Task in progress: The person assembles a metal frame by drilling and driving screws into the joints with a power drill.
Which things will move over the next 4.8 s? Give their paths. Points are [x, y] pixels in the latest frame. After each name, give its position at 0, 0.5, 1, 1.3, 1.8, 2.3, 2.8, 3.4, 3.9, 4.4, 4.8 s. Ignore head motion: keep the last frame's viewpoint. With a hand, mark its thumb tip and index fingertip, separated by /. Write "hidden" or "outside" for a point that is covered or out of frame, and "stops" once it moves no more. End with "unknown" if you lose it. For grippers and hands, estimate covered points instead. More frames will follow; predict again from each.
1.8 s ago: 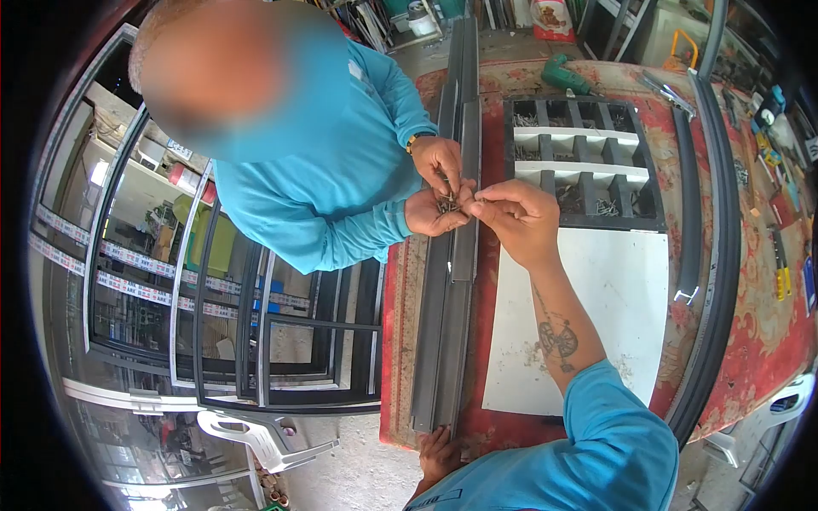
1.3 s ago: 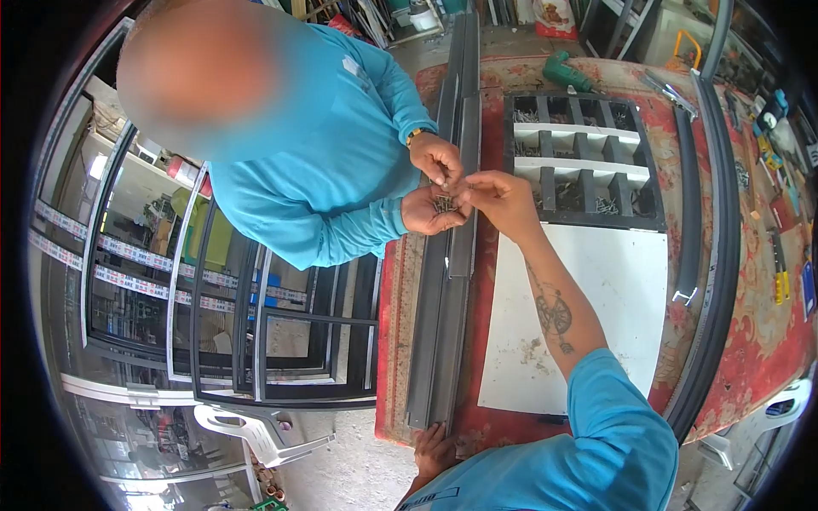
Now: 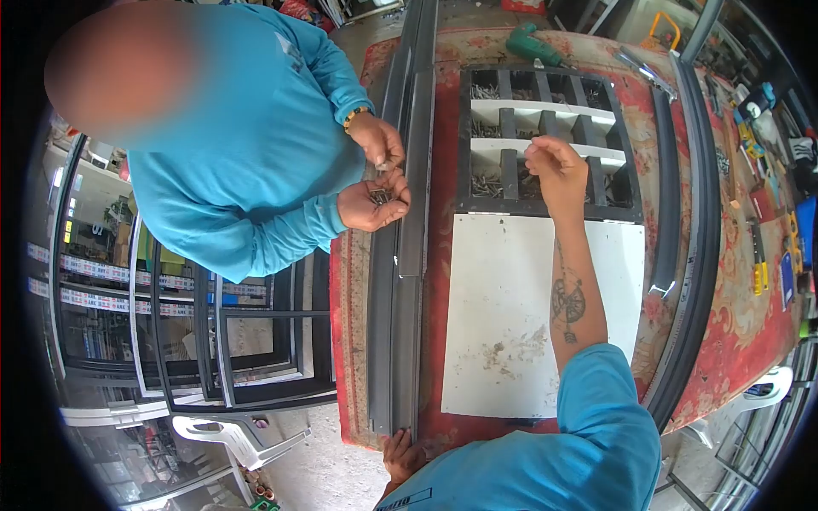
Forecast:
small silver screw: [529, 151] [536, 158] [501, 194] hidden hidden hidden hidden hidden hidden hidden hidden
left hand: [419, 448]/[421, 442] [398, 336]/[394, 327] [356, 283]/[356, 284] stops
right hand: [531, 151]/[534, 137] [538, 161]/[538, 156] [507, 198]/[507, 195] [501, 174]/[502, 165] [590, 195]/[586, 191] [599, 171]/[593, 169] [590, 192]/[592, 175] [622, 167]/[625, 157] [591, 176]/[587, 166] [588, 194]/[583, 192] [596, 176]/[591, 166]

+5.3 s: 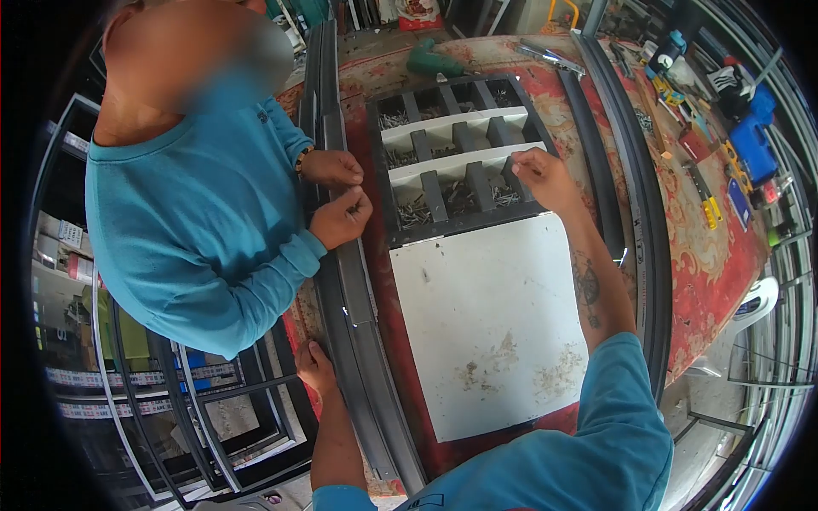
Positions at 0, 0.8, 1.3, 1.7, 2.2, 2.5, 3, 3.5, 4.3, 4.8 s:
small silver screw: [515, 162] [509, 181] [505, 184] [527, 228] [646, 495] outside hidden hidden hidden hidden
left hand: [310, 344]/[310, 341] [311, 344]/[312, 342] [311, 344]/[312, 343] [313, 344]/[311, 342] [313, 344]/[314, 340] [375, 452]/[374, 433] unknown
right hand: [516, 166]/[514, 163] [510, 187]/[509, 178] [509, 189]/[506, 180] [523, 235]/[534, 211] [642, 501]/[665, 482] unknown

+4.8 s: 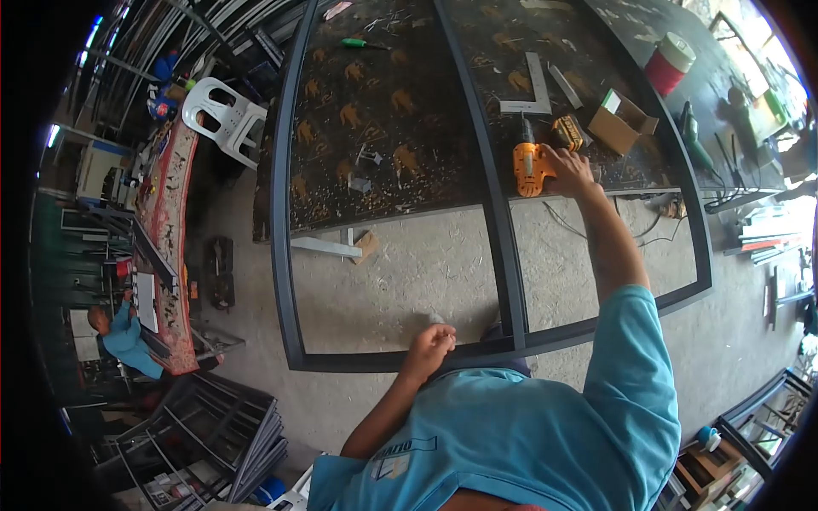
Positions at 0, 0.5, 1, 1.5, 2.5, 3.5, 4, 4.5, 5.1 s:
orange cordless drill: [532, 166] [659, 267] [538, 432] [507, 445] [489, 406] [497, 410] stops
dark gray metal frame: [486, 160] [486, 160] [486, 160] [486, 160] [486, 160] [486, 160] [473, 183] stops
small silver screw: hidden hidden hidden [517, 391] [528, 369] [529, 369] [528, 365] [527, 363] [522, 361]
left hand: [450, 336]/[455, 334] [528, 329]/[522, 318] [490, 313]/[494, 307] [515, 392]/[521, 383] [520, 370]/[519, 367] [518, 346]/[514, 331] [516, 332]/[516, 328] stops
right hand: [556, 181]/[544, 147] [622, 290]/[638, 262] [511, 433]/[526, 427] [503, 444]/[515, 440] [498, 409]/[511, 396] [505, 411]/[519, 399] stops

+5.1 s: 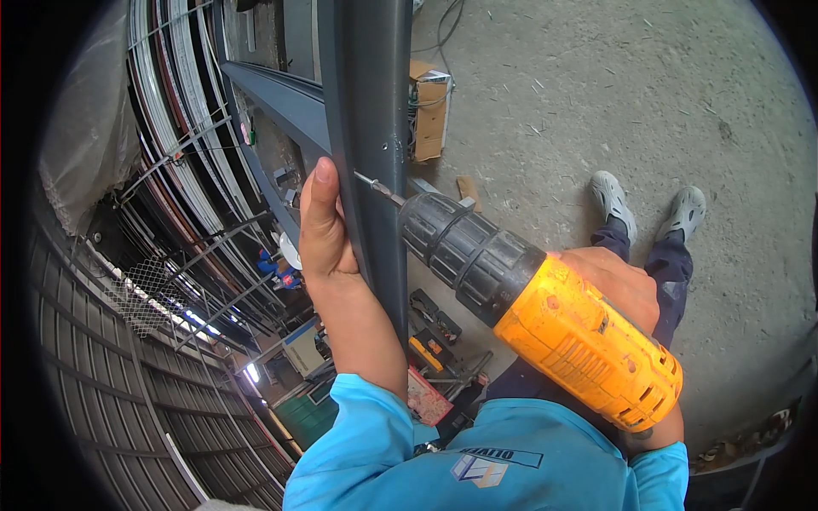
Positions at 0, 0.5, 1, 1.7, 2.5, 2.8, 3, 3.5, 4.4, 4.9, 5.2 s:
orange cordless drill: [552, 317] [550, 322] [549, 317] [538, 315] [538, 323] [536, 317] [534, 317] [530, 310] [549, 300] [583, 301] [534, 313]
dark gray metal frame: [284, 100] [285, 102] [285, 101] [284, 99] [285, 101] [284, 102] [284, 99] [284, 98] [266, 108] [246, 109] [262, 107]
left hand: [307, 165]/[354, 147] [308, 165]/[353, 143] [309, 166]/[354, 145] [304, 165]/[350, 141] [308, 160]/[348, 140] [309, 160]/[349, 139] [309, 159]/[348, 136] [307, 160]/[348, 136] [366, 290]/[364, 244] [325, 157]/[371, 148] [318, 154]/[367, 146]
right hand: [542, 325]/[551, 259] [538, 327]/[547, 262] [540, 324]/[546, 258] [533, 309]/[539, 249] [526, 321]/[536, 255] [527, 316]/[537, 248] [527, 316]/[538, 248] [515, 306]/[529, 234] [561, 291]/[556, 236] [604, 271]/[578, 253] [511, 323]/[535, 257]

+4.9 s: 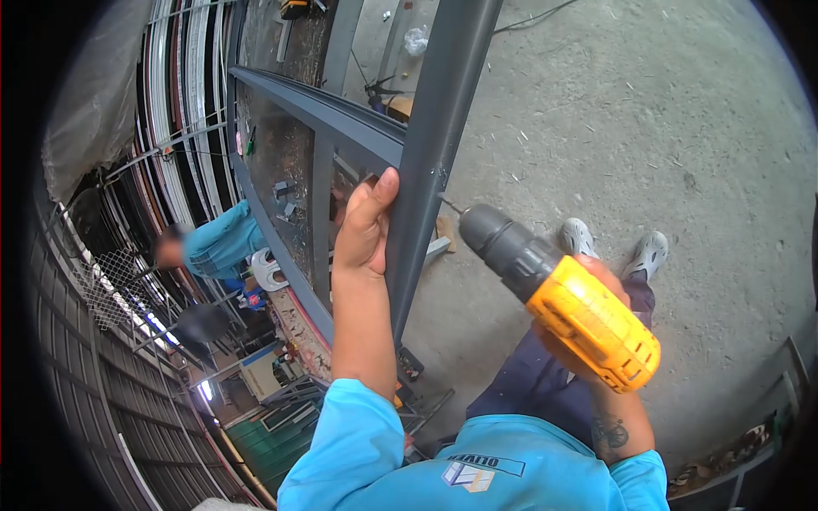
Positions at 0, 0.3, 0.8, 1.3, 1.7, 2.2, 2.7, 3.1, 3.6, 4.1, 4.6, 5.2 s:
orange cordless drill: [567, 301] [539, 298] [537, 297] [540, 295] [560, 288] [546, 287] [550, 278] [546, 282] [548, 280] [553, 280] stops
dark gray metal frame: [326, 112] [339, 115] [352, 121] [355, 115] [352, 108] [352, 105] [346, 106] [342, 103] [348, 99] [351, 100] [351, 97] [342, 99]
left hand: [389, 169]/[419, 171] [380, 167]/[413, 169] [379, 173]/[417, 174] [404, 272]/[400, 250] [464, 242]/[414, 192] [421, 238]/[438, 203] [419, 239]/[423, 198] [420, 235]/[427, 197] [432, 231]/[451, 204] [430, 229]/[450, 201] [428, 226]/[431, 186] [415, 225]/[412, 184]
right hand: [584, 276]/[562, 268] [520, 310]/[542, 256] [530, 305]/[538, 251] [533, 301]/[541, 248] [546, 296]/[562, 246] [534, 297]/[547, 240] [528, 295]/[540, 242] [521, 302]/[540, 237] [520, 302]/[548, 230] [530, 289]/[548, 232] [524, 308]/[553, 234] [536, 296]/[546, 237]

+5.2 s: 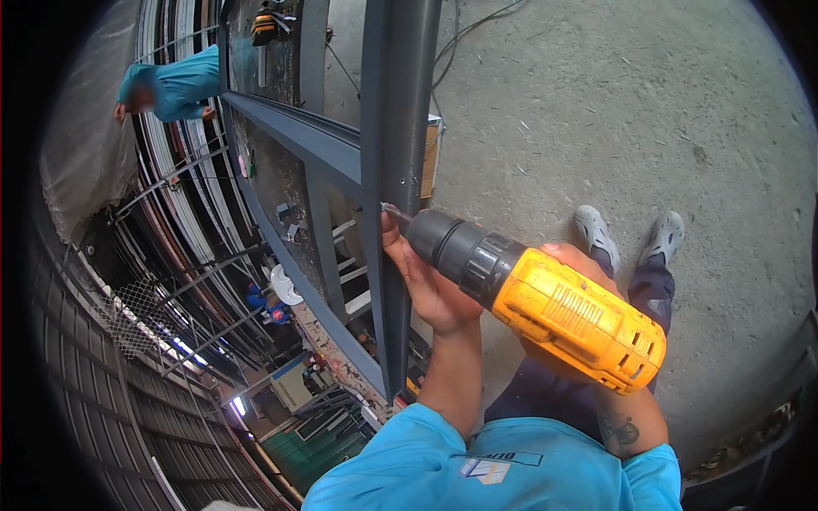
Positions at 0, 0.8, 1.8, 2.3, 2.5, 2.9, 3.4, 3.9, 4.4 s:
orange cordless drill: [544, 304] [548, 294] hidden hidden hidden hidden [180, 171] [212, 103] [190, 39]
dark gray metal frame: [299, 133] [216, 159] [212, 178] [217, 180] [211, 183] [232, 174] [233, 175] [219, 159] [203, 169]
left hand: [391, 253]/[385, 209] [406, 248]/[395, 204] [399, 194]/[400, 179] [401, 199]/[398, 184] [391, 207]/[387, 187] [392, 203]/[397, 184] [396, 217]/[394, 192] [420, 202]/[411, 175] [391, 214]/[371, 200]
right hand: [524, 318]/[533, 251] [514, 344]/[543, 254] outside unknown

